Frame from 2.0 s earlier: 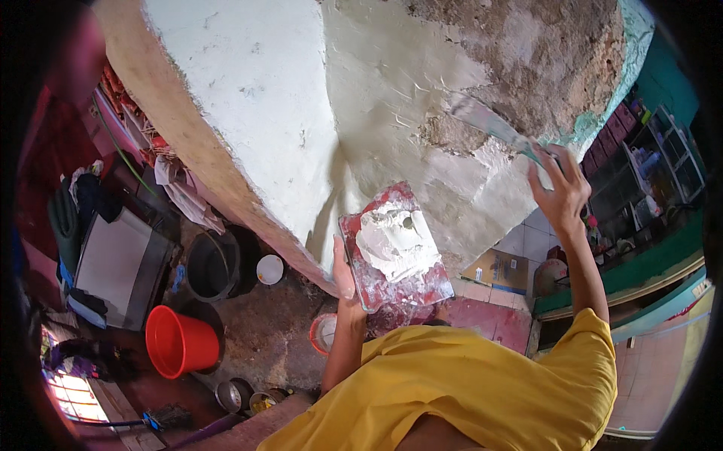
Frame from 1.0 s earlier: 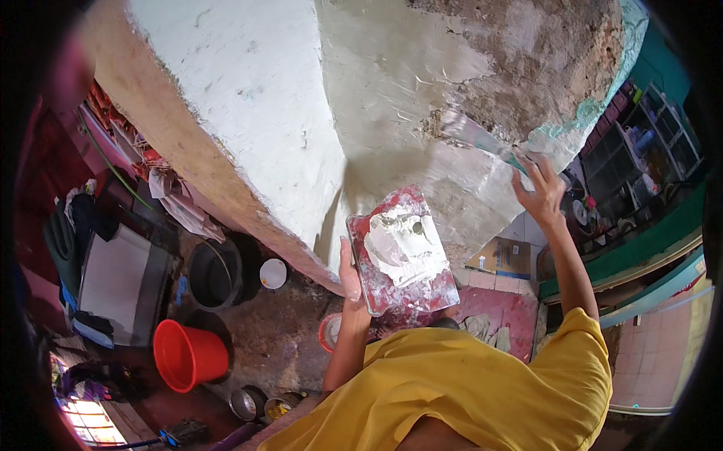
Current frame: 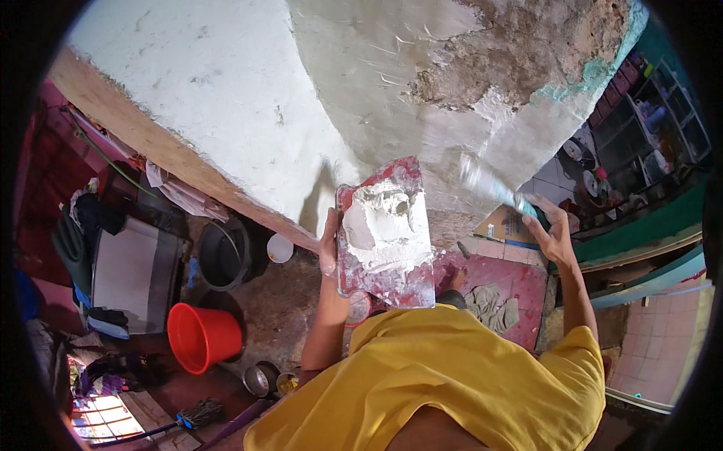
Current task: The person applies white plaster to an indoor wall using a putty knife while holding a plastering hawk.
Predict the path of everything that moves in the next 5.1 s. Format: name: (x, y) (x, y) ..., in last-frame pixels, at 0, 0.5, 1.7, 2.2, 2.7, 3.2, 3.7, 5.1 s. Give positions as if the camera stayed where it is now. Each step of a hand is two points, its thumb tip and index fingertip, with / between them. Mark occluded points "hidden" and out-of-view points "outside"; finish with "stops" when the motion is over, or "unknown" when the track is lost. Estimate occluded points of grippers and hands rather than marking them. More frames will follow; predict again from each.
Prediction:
red plastering hawk with white plaster: (385, 235) (395, 232) (385, 256) (393, 218) (395, 180) (394, 183) (396, 183) (391, 188)
putty knife with teal handle: (503, 193) (440, 199) (464, 228) (469, 174) (458, 114) (477, 95) (469, 109) (518, 84)
left hand: (330, 211)/(360, 195) (336, 212)/(363, 193) (345, 215)/(371, 207) (331, 208)/(368, 188) (336, 189)/(368, 160) (337, 193)/(369, 165) (344, 191)/(373, 165) (338, 199)/(369, 170)
right hand: (521, 218)/(518, 204) (465, 215)/(465, 211) (489, 224)/(483, 207) (492, 186)/(496, 170) (487, 129)/(491, 129) (506, 103)/(515, 117) (504, 117)/(513, 122) (547, 96)/(558, 109)

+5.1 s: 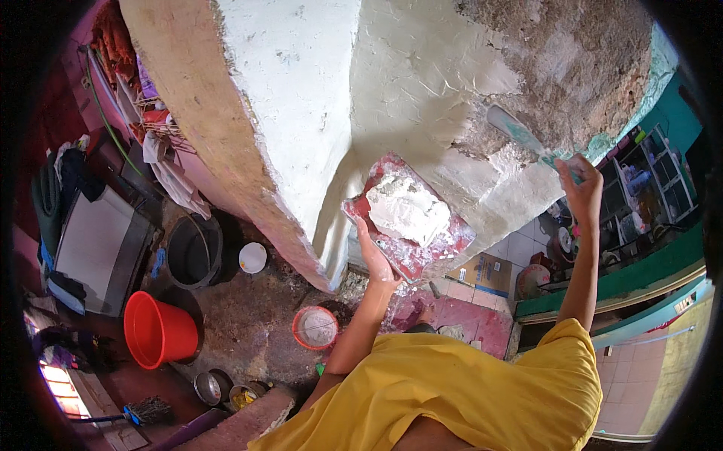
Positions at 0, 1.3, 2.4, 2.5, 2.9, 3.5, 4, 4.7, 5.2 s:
putty knife with teal handle: (532, 143) (521, 164) (510, 152) (525, 163) (478, 155) (477, 158) (499, 163) (465, 148) (461, 146)
left hand: (356, 215)/(386, 195) (356, 214)/(380, 196) (349, 214)/(375, 193) (348, 215)/(373, 195) (348, 219)/(372, 198) (350, 218)/(374, 198) (350, 219)/(374, 200) stops
right hand: (554, 158)/(560, 169) (540, 178)/(539, 181) (536, 166)/(539, 170) (542, 177)/(544, 180) (502, 167)/(510, 166) (504, 171)/(513, 165) (521, 175)/(528, 175) (495, 153)/(505, 148) (489, 154)/(498, 147)

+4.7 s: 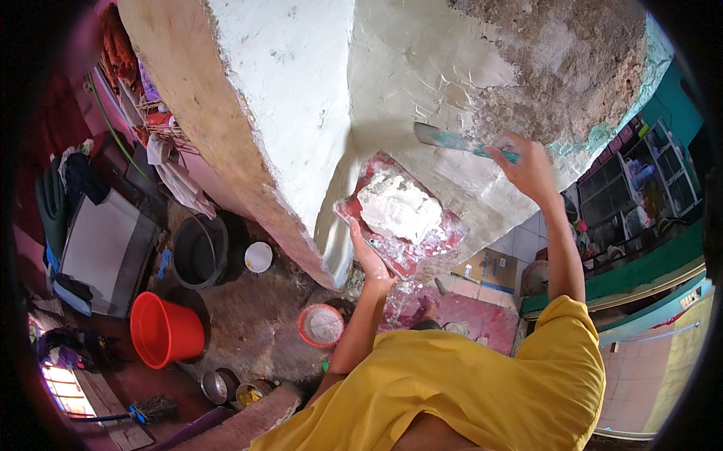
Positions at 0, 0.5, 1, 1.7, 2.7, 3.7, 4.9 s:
putty knife with teal handle: (465, 144) (461, 143) (479, 152) (503, 158) (486, 137) (501, 143) (487, 140)
right hand: (496, 149)/(506, 144) (490, 150)/(499, 143) (505, 162)/(513, 154) (530, 169)/(536, 169) (508, 145)/(517, 143) (518, 150)/(526, 147) (511, 145)/(522, 128)

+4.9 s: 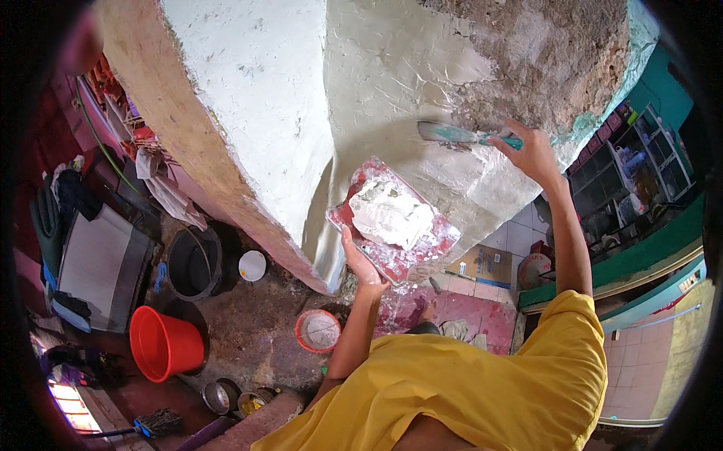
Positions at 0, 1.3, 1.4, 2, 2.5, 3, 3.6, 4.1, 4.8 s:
putty knife with teal handle: (470, 136) (459, 140) (466, 136) (461, 141) (493, 132) (476, 141) (478, 133) (463, 135) (465, 130)
right hand: (494, 141)/(505, 122) (486, 146)/(497, 135) (490, 143)/(501, 132) (485, 146)/(495, 133) (515, 139)/(525, 128) (499, 145)/(511, 137) (500, 140)/(511, 130) (486, 137)/(497, 126) (491, 135)/(504, 125)

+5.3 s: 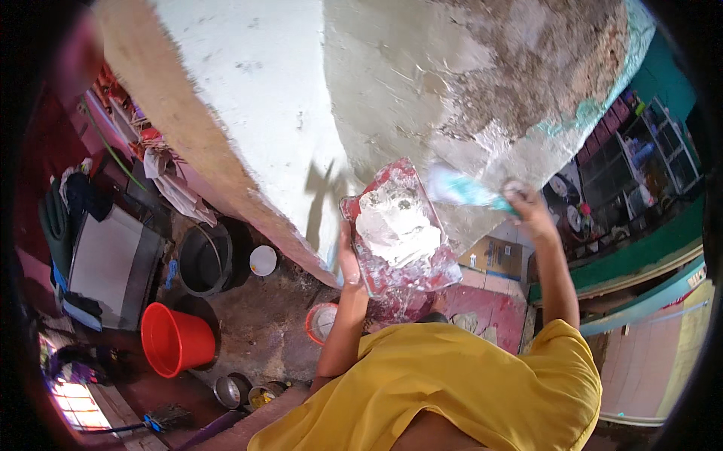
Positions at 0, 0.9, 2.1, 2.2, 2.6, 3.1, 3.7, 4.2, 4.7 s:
red plastering hawk with white plaster: (400, 229) (395, 260) (368, 269) (369, 272) (374, 277) (378, 261) (421, 212) (424, 214) (429, 215)
putty knife with teal handle: (476, 194) (429, 231) (429, 247) (440, 235) (425, 232) (440, 213) (495, 153) (511, 131) (484, 128)
left hand: (343, 222)/(366, 204) (346, 240)/(378, 228) (338, 237)/(359, 236) (334, 241)/(355, 242) (345, 239)/(361, 246) (345, 226)/(370, 229) (367, 200)/(398, 188) (369, 205)/(400, 189) (374, 207)/(401, 193)
right hand: (507, 190)/(505, 192) (459, 229)/(458, 233) (451, 240)/(449, 229) (462, 230)/(461, 219) (448, 228)/(445, 214) (455, 221)/(460, 201) (517, 171)/(522, 173) (538, 144)/(547, 143) (511, 141)/(520, 136)

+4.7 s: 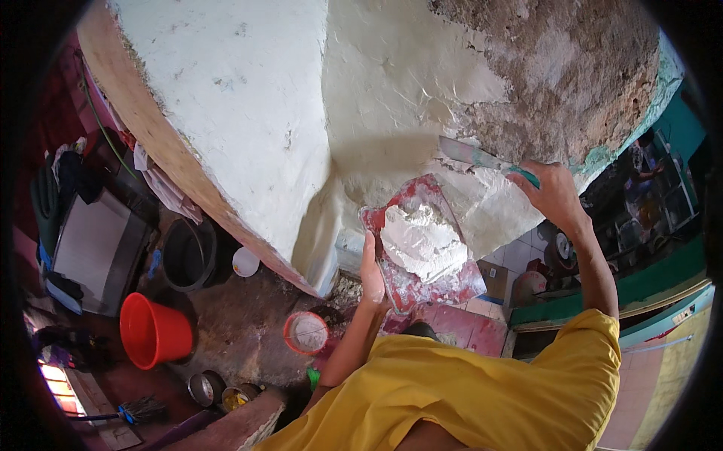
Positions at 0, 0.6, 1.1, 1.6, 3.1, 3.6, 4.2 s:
red plastering hawk with white plaster: (421, 244) (418, 241) (416, 241) (409, 248) (361, 287) (369, 266) (407, 244)
putty knife with teal handle: (488, 160) (497, 162) (522, 149) (495, 207) (430, 276) (435, 271) (490, 230)
left hand: (366, 230)/(395, 217) (362, 228)/(394, 215) (360, 230)/(385, 217) (353, 231)/(381, 220) (330, 250)/(353, 251) (319, 269)/(339, 250) (354, 251)/(381, 230)
right hand: (514, 177)/(524, 172) (531, 180)/(537, 171) (546, 172)/(553, 165) (522, 219)/(518, 227) (448, 267)/(448, 261) (454, 283)/(462, 264) (513, 247)/(517, 229)

